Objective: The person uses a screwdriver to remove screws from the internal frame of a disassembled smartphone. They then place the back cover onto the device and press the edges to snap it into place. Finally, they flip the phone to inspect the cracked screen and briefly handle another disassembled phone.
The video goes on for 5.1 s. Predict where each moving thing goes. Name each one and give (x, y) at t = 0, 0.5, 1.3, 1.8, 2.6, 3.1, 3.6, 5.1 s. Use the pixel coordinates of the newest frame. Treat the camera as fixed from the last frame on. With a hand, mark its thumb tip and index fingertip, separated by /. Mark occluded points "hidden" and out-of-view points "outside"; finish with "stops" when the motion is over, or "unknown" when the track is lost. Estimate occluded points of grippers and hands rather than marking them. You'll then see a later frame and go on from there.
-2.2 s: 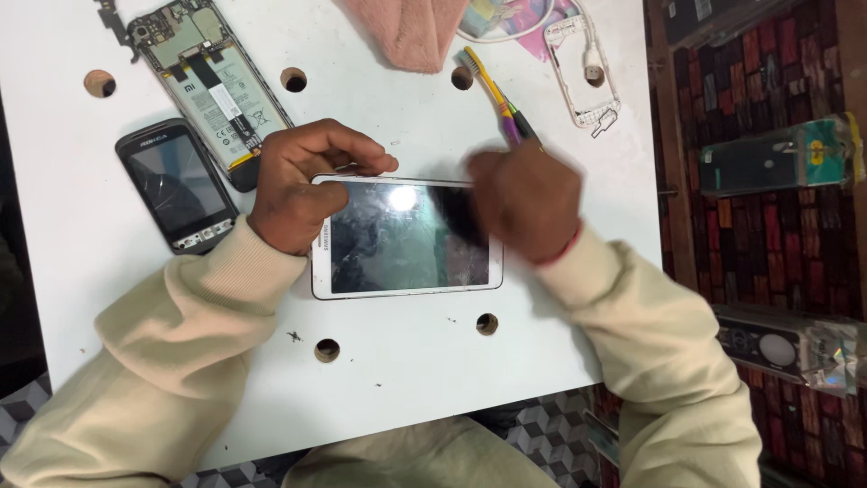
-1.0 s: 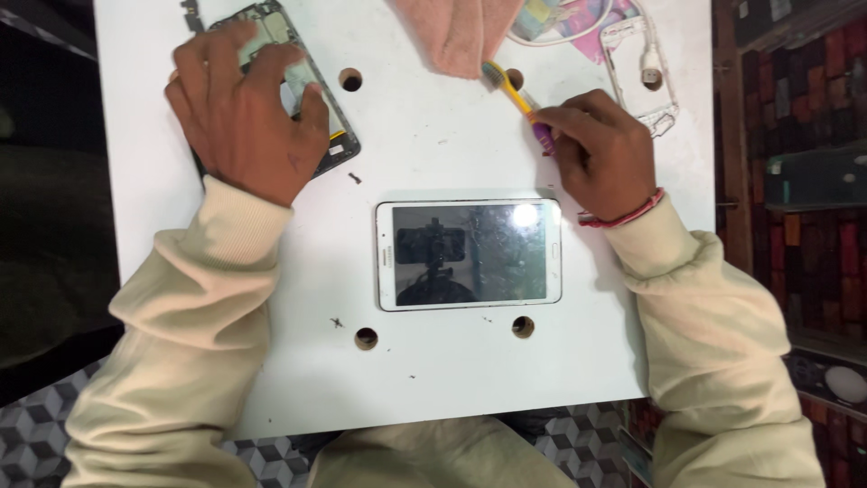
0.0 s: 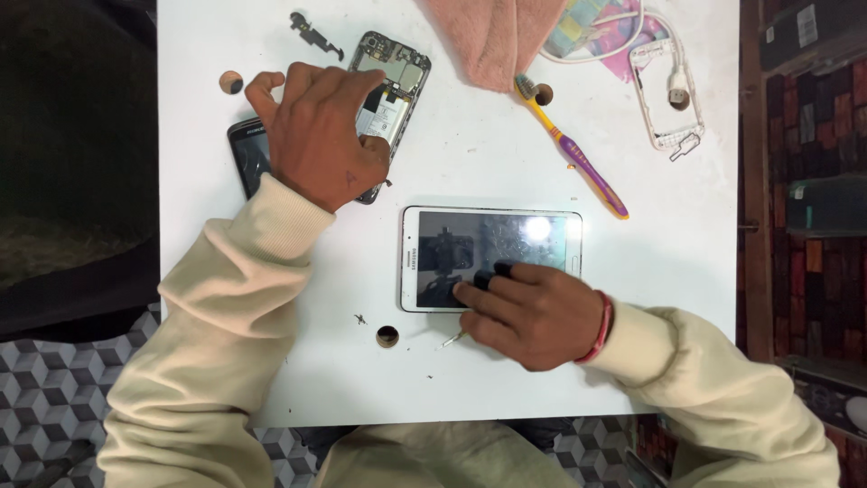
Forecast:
white Samsung tablet: (490, 259) (551, 149) stops
opened Mi smartphone: (377, 117) (393, 164) (459, 300) (449, 300) (451, 302) (449, 305) (448, 303) (454, 297)
white Mi battery with yellow edges: (375, 131) (398, 180) (465, 321) (453, 320) (454, 322) (453, 322) (452, 321) (457, 316)
green and black screwdriver: (467, 331) (497, 310) (545, 276) (543, 270) (542, 251) (537, 254) (536, 247) (560, 230)
yellow and purple toothbrush: (570, 148) (611, 107) (590, 104) stops
black phone speaker cover: (366, 195) (390, 235) (467, 364) (451, 361) (453, 362) (448, 363) (448, 358) (454, 352)
left hand: (365, 141)/(373, 80) (394, 170)/(393, 106) (483, 322)/(462, 220) (477, 330)/(461, 229) (477, 331)/(465, 232) (432, 295)/(463, 246) (428, 291)/(463, 244) (437, 290)/(472, 259)
right hand: (483, 317)/(475, 304) (575, 154)/(567, 133) (507, 285)/(498, 273) (507, 276)/(501, 270) (504, 254)/(502, 264) (495, 259)/(497, 268) (499, 252)/(499, 266) (521, 235)/(521, 259)

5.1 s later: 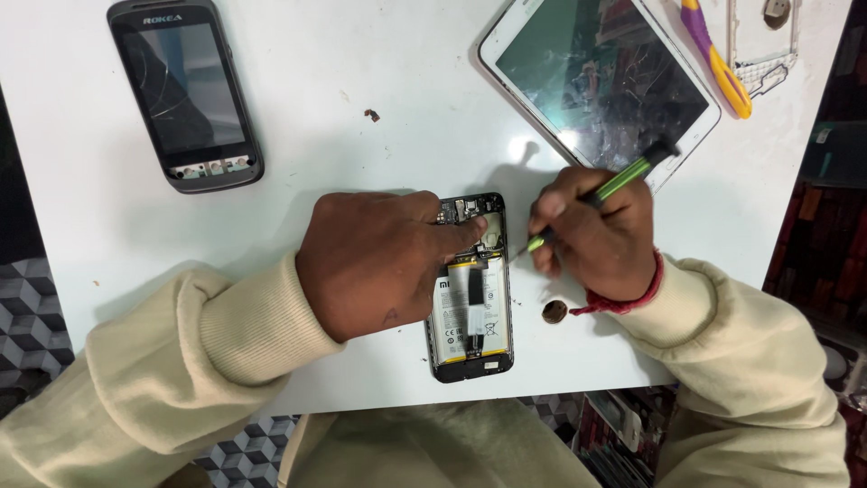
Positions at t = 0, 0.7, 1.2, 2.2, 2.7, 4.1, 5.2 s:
opened Mi smartphone: (469, 287) (470, 294) (466, 281) (460, 281) (464, 283) (467, 275) (464, 270)
white Mi battery with yellow edges: (470, 309) (474, 314) (465, 303) (459, 305) (464, 305) (465, 298) (453, 278)
green and black screwdriver: (596, 197) (593, 199) (605, 199) (612, 198) (604, 193) (573, 200) (620, 157)
black phone speaker cover: (474, 367) (480, 375) (462, 365) (457, 366) (462, 367) (457, 360) (435, 357)
left hand: (436, 263)/(480, 226) (454, 287)/(475, 239) (434, 280)/(476, 209) (427, 271)/(468, 197) (423, 263)/(470, 243) (427, 349)/(490, 224) (447, 281)/(432, 254)
right hand: (544, 199)/(539, 227) (549, 196)/(542, 228) (552, 184)/(548, 203) (568, 191)/(563, 201) (556, 193)/(553, 208) (517, 223)/(523, 226) (622, 150)/(571, 169)

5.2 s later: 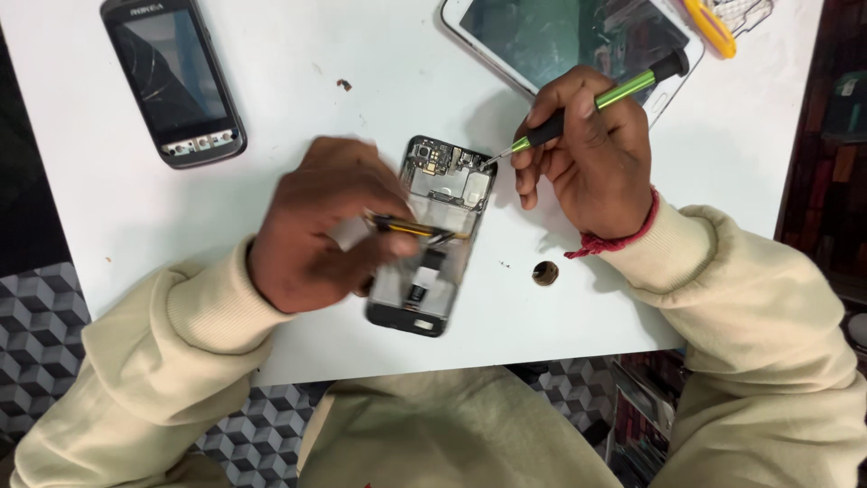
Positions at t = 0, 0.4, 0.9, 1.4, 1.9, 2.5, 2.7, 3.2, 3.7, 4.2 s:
opened Mi smartphone: (432, 236) (416, 235) (452, 213) (454, 203) (459, 198) (458, 197) (459, 196) (476, 201) (458, 193) (461, 187)
white Mi battery with yellow edges: (413, 241) (296, 69) (315, 84) (318, 76) stops
green and black screwdriver: (588, 107) (538, 217) (541, 185) (542, 218) (528, 225) (525, 224) (523, 224) (516, 212) (524, 213) (565, 184)
black phone speaker cover: (406, 321) (374, 318) (453, 301) (464, 291) (465, 288) (466, 288) (467, 286) (468, 294) (466, 285) (457, 306)
left hand: (415, 247)/(399, 222) (264, 58)/(244, 21) (349, 123)/(334, 89) (442, 332)/(434, 270) (441, 306)/(431, 274) (445, 306)/(427, 278) (445, 307)/(426, 278) (448, 307)/(426, 283) (447, 302)/(419, 278) (437, 317)/(409, 296)
right hand: (586, 98)/(543, 126) (512, 257)/(478, 226) (491, 207)/(497, 199) (500, 238)/(509, 252) (490, 247)/(494, 256) (484, 244)/(490, 251) (481, 245)/(488, 251) (478, 231)/(489, 259) (488, 228)/(490, 252) (544, 181)/(529, 220)

